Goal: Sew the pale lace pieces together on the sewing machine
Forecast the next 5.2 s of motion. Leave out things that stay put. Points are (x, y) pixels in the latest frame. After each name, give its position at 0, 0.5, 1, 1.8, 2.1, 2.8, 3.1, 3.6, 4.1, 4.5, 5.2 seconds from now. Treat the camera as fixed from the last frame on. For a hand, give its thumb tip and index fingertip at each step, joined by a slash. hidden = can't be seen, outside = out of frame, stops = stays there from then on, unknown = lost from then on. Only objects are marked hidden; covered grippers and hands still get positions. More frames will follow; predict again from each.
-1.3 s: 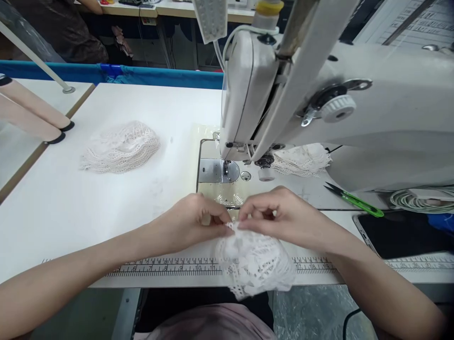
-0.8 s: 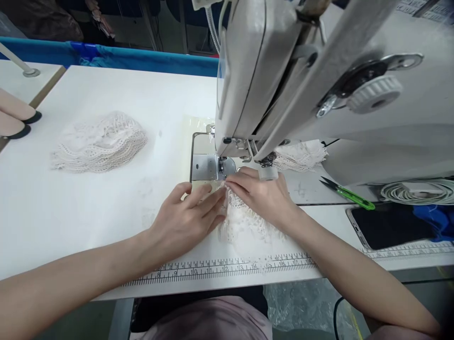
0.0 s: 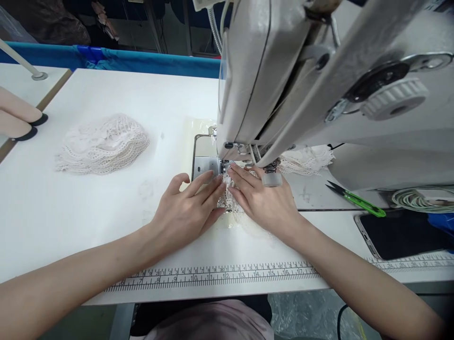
pale lace piece: (234, 200) (233, 196) (233, 191) (232, 174) (230, 178) stops
left hand: (223, 202)/(227, 187) (223, 203)/(225, 187) (224, 197)/(227, 182) (222, 173)/(222, 180) (220, 185)/(225, 185) (216, 195)/(222, 191) (217, 188)/(222, 182) (216, 191)/(221, 185) (214, 184)/(218, 181) (213, 179)/(220, 176) (213, 180)/(222, 173)
right hand: (232, 185)/(230, 170) (234, 185)/(229, 173) (239, 181)/(231, 176) (238, 181)/(234, 180) (236, 188)/(228, 185) (236, 192)/(228, 191) (232, 191)/(226, 184) (229, 197)/(227, 185) (232, 190)/(227, 179) (232, 187)/(226, 175) (237, 182)/(228, 171)

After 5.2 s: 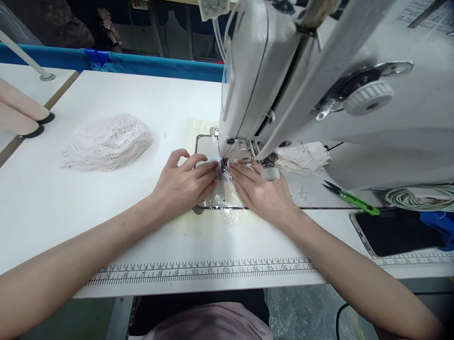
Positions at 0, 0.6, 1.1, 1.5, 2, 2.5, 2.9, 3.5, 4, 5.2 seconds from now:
pale lace piece: (228, 176) (234, 184) (211, 191) (199, 163) (197, 164) (198, 164) (196, 165) (213, 176) (197, 168) (196, 163)
left hand: (215, 177)/(223, 171) (217, 189)/(212, 189) (197, 170)/(205, 161) (217, 193)/(223, 177) (223, 200)/(224, 184) (217, 199)/(224, 186) (216, 192)/(221, 189) (226, 177)/(222, 178) (213, 195)/(229, 185) (216, 190)/(226, 182)
right hand: (238, 180)/(229, 169) (247, 173)/(243, 175) (256, 185)/(235, 183) (246, 191)/(226, 188) (252, 189)/(229, 185) (246, 186)/(228, 182) (238, 183)/(226, 183) (232, 178)/(229, 179) (232, 198)/(226, 189) (231, 193)/(226, 183)

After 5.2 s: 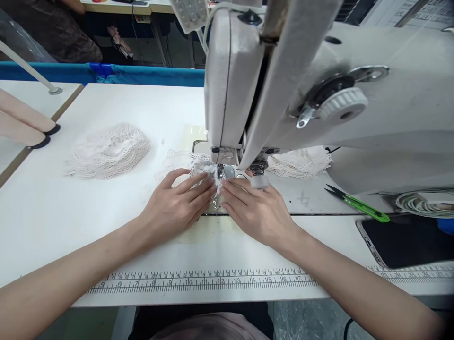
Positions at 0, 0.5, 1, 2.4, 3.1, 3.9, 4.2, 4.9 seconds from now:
pale lace piece: (190, 170) (190, 167) (191, 163) (102, 228) (112, 142) hidden hidden hidden
left hand: (210, 197)/(221, 188) (210, 198)/(220, 189) (210, 194)/(221, 185) (83, 216)/(86, 219) (93, 127)/(98, 130) (186, 196)/(194, 164) (227, 233)/(241, 211) (218, 221)/(230, 210)
right hand: (226, 200)/(222, 189) (227, 195)/(222, 185) (226, 191)/(225, 180) (101, 194)/(123, 200) (133, 125)/(134, 124) unknown

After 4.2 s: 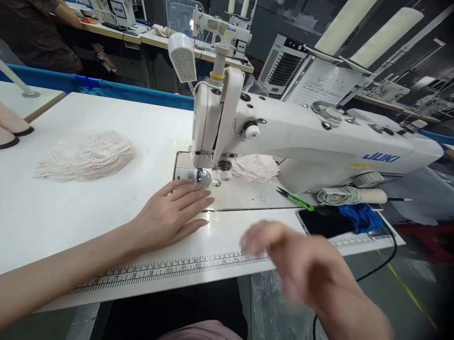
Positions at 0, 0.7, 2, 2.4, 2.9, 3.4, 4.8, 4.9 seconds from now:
pale lace piece: hidden (239, 170) (179, 228) (185, 228) stops
left hand: (205, 217)/(216, 200) (198, 210)/(208, 201) (197, 207)/(197, 205) (192, 200)/(184, 204) (192, 201)/(196, 200) (193, 201)/(197, 200) (191, 206)/(195, 206) (192, 206)/(195, 205)
right hand: (292, 331)/(269, 308) (246, 164)/(245, 167) (194, 214)/(195, 202) (203, 202)/(204, 206) (206, 200)/(200, 197) (205, 202)/(201, 198) (204, 210)/(205, 214) (204, 211)/(205, 215)

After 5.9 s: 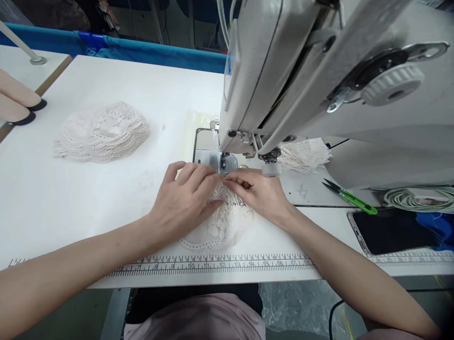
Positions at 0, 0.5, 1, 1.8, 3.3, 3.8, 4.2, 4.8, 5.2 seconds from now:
pale lace piece: (221, 217) (221, 217) (223, 205) (225, 199) (225, 177) (226, 175) (221, 180) (223, 175) (224, 171)
left hand: (220, 194)/(221, 178) (222, 210)/(223, 197) (224, 198)/(230, 182) (226, 193)/(228, 177) (216, 187)/(221, 179) (223, 183)/(200, 199) (215, 200)/(229, 192) (215, 195)/(230, 187) (217, 186)/(230, 177)
right hand: (227, 181)/(223, 182) (224, 190)/(223, 170) (230, 187)/(229, 173) (233, 180)/(232, 171) (243, 183)/(232, 182) (244, 176)/(237, 179) (239, 196)/(231, 198) (242, 189)/(230, 189) (243, 178)/(232, 179)

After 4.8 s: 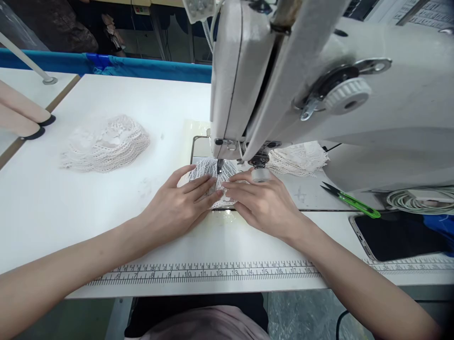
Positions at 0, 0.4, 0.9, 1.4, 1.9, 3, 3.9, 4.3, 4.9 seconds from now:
pale lace piece: (219, 181) (219, 178) (220, 176) (219, 175) (219, 175) (215, 174) (212, 165) (212, 162) (210, 158)
left hand: (211, 201)/(226, 193) (213, 192)/(226, 182) (216, 183)/(220, 181) (217, 179)/(216, 190) (218, 178)/(219, 190) (216, 211)/(222, 191) (217, 200)/(225, 182) (215, 201)/(222, 186) (218, 195)/(219, 176)
right hand: (237, 194)/(226, 194) (239, 183)/(229, 185) (230, 178)/(225, 178) (226, 181)/(222, 181) (226, 181)/(223, 179) (230, 193)/(224, 195) (233, 181)/(222, 179) (240, 185)/(224, 181) (240, 182)/(225, 174)

